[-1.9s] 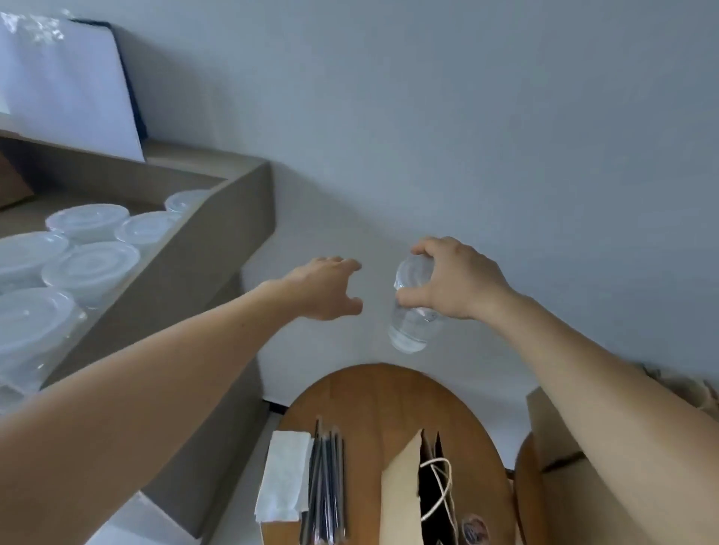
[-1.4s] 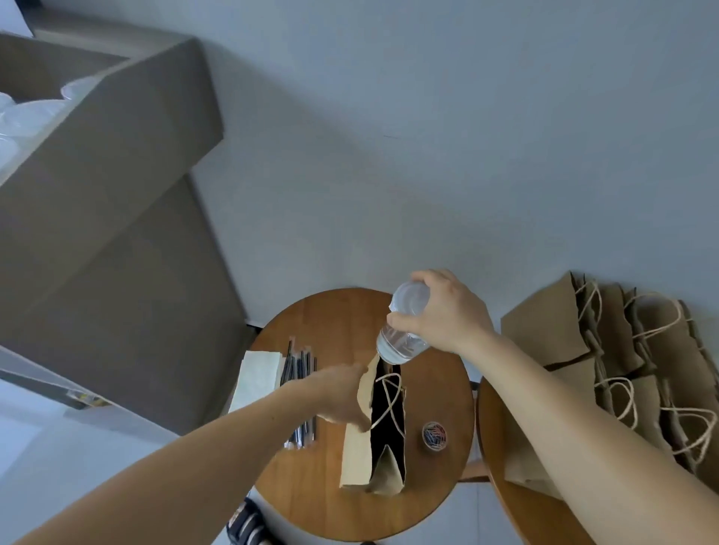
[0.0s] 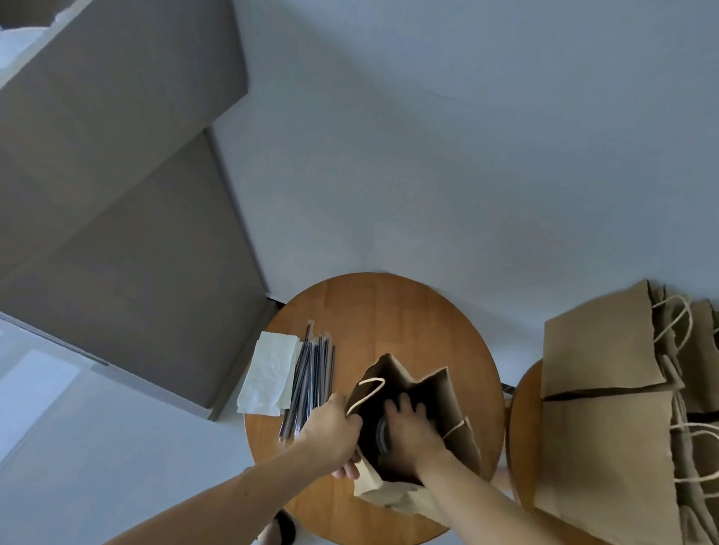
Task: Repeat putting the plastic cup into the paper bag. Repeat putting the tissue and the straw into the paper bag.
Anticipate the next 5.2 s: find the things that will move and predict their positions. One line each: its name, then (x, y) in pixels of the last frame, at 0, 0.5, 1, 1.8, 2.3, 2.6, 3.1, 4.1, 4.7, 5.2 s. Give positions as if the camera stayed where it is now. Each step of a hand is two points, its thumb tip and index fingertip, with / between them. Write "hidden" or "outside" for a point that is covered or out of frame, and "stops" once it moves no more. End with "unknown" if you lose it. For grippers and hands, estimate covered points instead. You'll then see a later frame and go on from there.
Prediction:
clear lidded plastic cup: (385, 436) (374, 440) (408, 461) stops
white tissue: (270, 373) (270, 373) (270, 373) (270, 373) (270, 373) (268, 364) (265, 361) (292, 334) (332, 264) (443, 256)
wrapped black straw: hidden hidden hidden hidden hidden (293, 371) (288, 360) (327, 344) (340, 284) (439, 267)
left hand: (350, 420)/(356, 412) (352, 421)/(357, 415) (362, 417)/(369, 361) (256, 347)/(262, 337) (254, 357)/(259, 349) (250, 352)/(255, 347) (256, 343)/(256, 354) (284, 327)/(292, 326) (341, 268)/(348, 262) (444, 255)/(450, 251)
right hand: (376, 452)/(384, 407) (371, 452)/(381, 412) (423, 345)/(432, 348) (284, 375)/(290, 379) (284, 389)/(286, 390) (294, 375)/(291, 391) (279, 358)/(278, 363) (319, 366)/(322, 362) (336, 301)/(354, 289) (426, 285)/(438, 269)

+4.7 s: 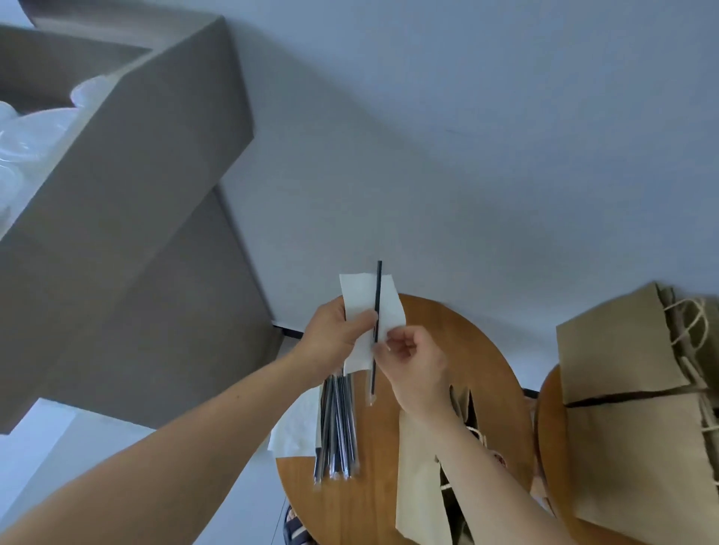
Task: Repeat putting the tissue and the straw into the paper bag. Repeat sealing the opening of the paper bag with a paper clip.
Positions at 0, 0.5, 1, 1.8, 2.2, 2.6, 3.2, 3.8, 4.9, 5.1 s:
brown paper bag with handles: (436, 483) (436, 483) (436, 483) (460, 482) (455, 476) (459, 475) (444, 480) (446, 460) (447, 426) (451, 427)
white tissue: (371, 315) (503, 314) (535, 340) (452, 453) (432, 468) (432, 467) (465, 485) hidden hidden hidden
wrapped black straw: (376, 329) (488, 317) (512, 345) (453, 433) (431, 467) (432, 469) hidden hidden hidden hidden
left hand: (377, 315)/(383, 308) (494, 307)/(496, 300) (438, 502)/(422, 431) (410, 445)/(411, 470) (401, 449)/(403, 473) (406, 447)/(405, 471) (436, 469)/(431, 475) (456, 490)/(449, 502) (435, 393)/(433, 399) (437, 393)/(435, 401)
right hand: (372, 346)/(390, 333) (476, 334)/(486, 318) (508, 355)/(509, 352) (455, 486)/(442, 467) (430, 462)/(423, 473) (440, 459)/(446, 459) (519, 418)/(519, 409) (480, 469)/(460, 444) (524, 428)/(518, 427) (500, 456)/(497, 460)

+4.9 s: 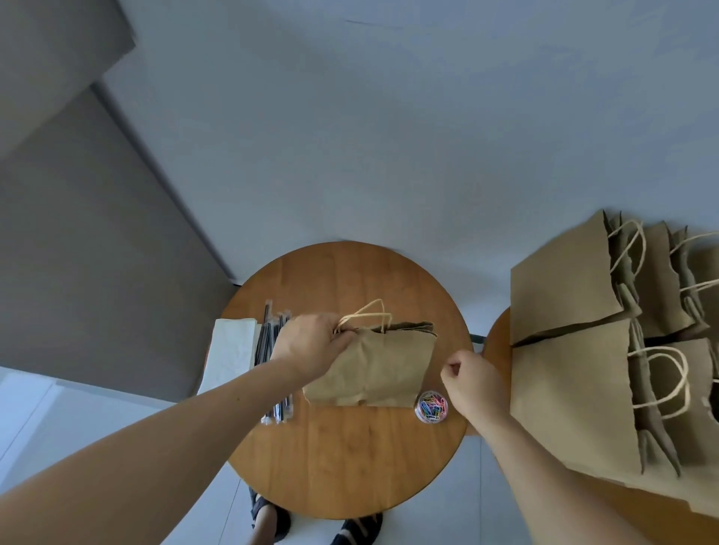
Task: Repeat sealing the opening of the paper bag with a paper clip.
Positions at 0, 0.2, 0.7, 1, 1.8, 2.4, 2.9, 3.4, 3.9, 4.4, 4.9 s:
brown paper bag with handles: (373, 365) (377, 365) (379, 368) (377, 372) (377, 373) (361, 378) stops
small paper clip: hidden hidden hidden hidden (426, 402) (372, 341) (368, 346) (362, 330) (356, 332) (361, 343) (361, 342)
left hand: (349, 329)/(347, 336) (351, 329)/(351, 337) (351, 336)/(350, 351) (353, 337)/(356, 346) (353, 337)/(350, 350) (352, 338)/(346, 348) (353, 339)/(347, 348) (347, 340)/(345, 346) (347, 339)/(354, 342) (346, 339)/(351, 351) (345, 342)/(353, 342)
right hand: (450, 363)/(446, 363) (432, 394)/(431, 398) (424, 396)/(425, 401) (434, 399)/(434, 396) (428, 407)/(424, 400) (366, 348)/(370, 338) (365, 350)/(360, 338) (364, 327)/(361, 321) (360, 328)/(353, 320) (360, 333)/(368, 335) (365, 343)/(365, 333)

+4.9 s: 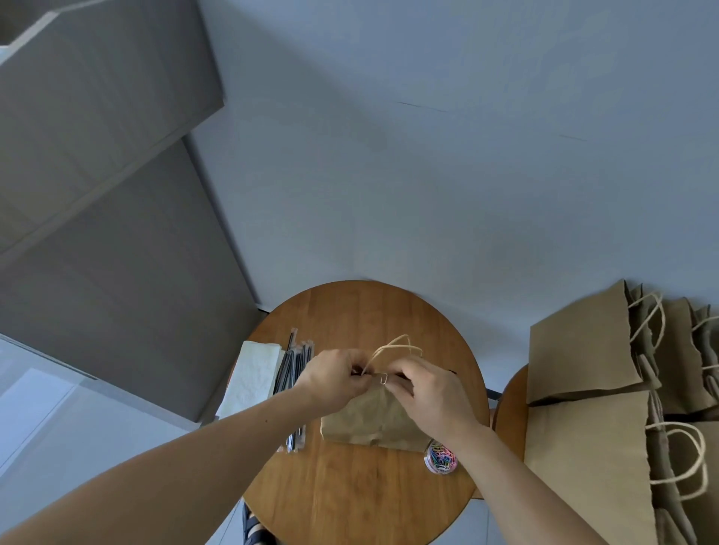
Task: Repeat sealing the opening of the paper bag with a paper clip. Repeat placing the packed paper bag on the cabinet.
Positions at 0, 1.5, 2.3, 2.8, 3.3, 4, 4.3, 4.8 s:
brown paper bag with handles: (376, 414) (295, 339) hidden hidden outside outside outside outside
small paper clip: (384, 380) (280, 263) hidden hidden outside outside outside outside
left hand: (369, 378)/(377, 378) (194, 309)/(206, 315) unknown
right hand: (388, 381)/(389, 372) (379, 275)/(376, 286) unknown

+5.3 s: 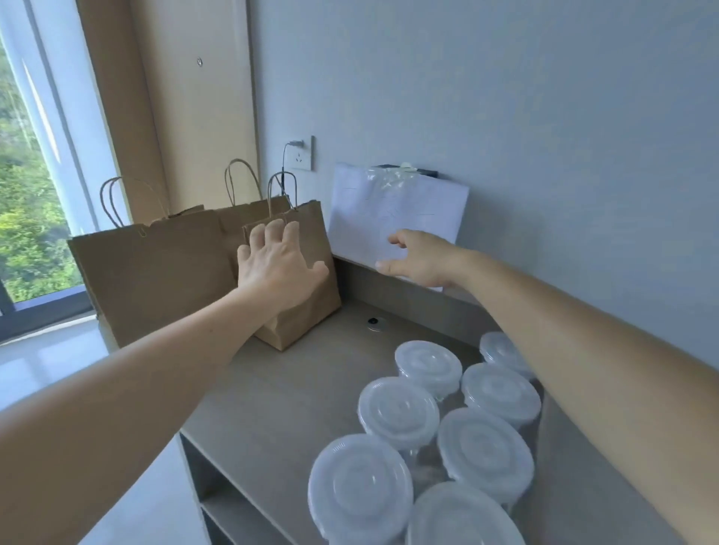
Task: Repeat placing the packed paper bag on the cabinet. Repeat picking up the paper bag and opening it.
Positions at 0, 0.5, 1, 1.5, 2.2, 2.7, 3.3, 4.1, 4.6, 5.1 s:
left hand: (321, 261)/(293, 223) (578, 351)/(534, 285) outside unknown
right hand: (375, 262)/(389, 235) (628, 381)/(623, 335) outside unknown

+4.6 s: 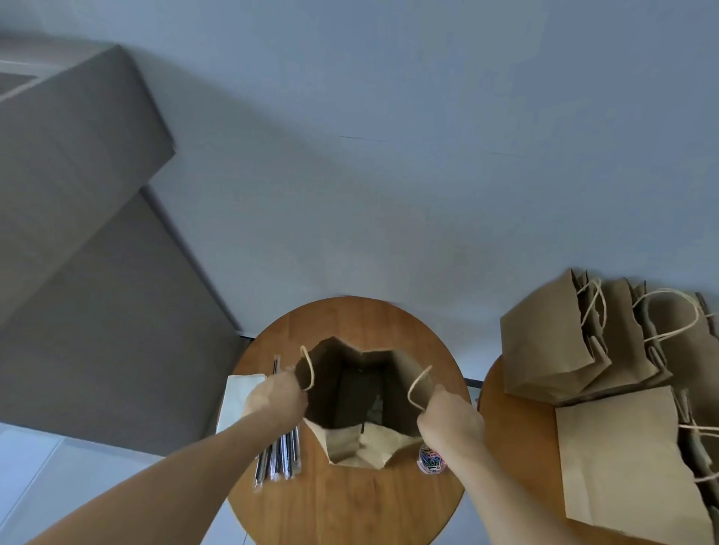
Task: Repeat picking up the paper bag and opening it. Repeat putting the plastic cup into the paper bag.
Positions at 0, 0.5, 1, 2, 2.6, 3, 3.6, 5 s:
brown paper bag with handles: (363, 401) (355, 409) (355, 409) (355, 409) (355, 409) (355, 409) (355, 409) (363, 416)
clear lidded plastic cup: outside outside outside outside outside outside (236, 198) (374, 358)
left hand: (295, 385)/(295, 391) (341, 440)/(338, 371) (297, 319)/(287, 270) outside outside outside (175, 185)/(170, 121) (329, 391)/(328, 407)
right hand: (424, 406)/(429, 402) (385, 434)/(397, 384) (357, 312)/(360, 276) outside outside outside (199, 206)/(225, 114) (371, 386)/(357, 316)

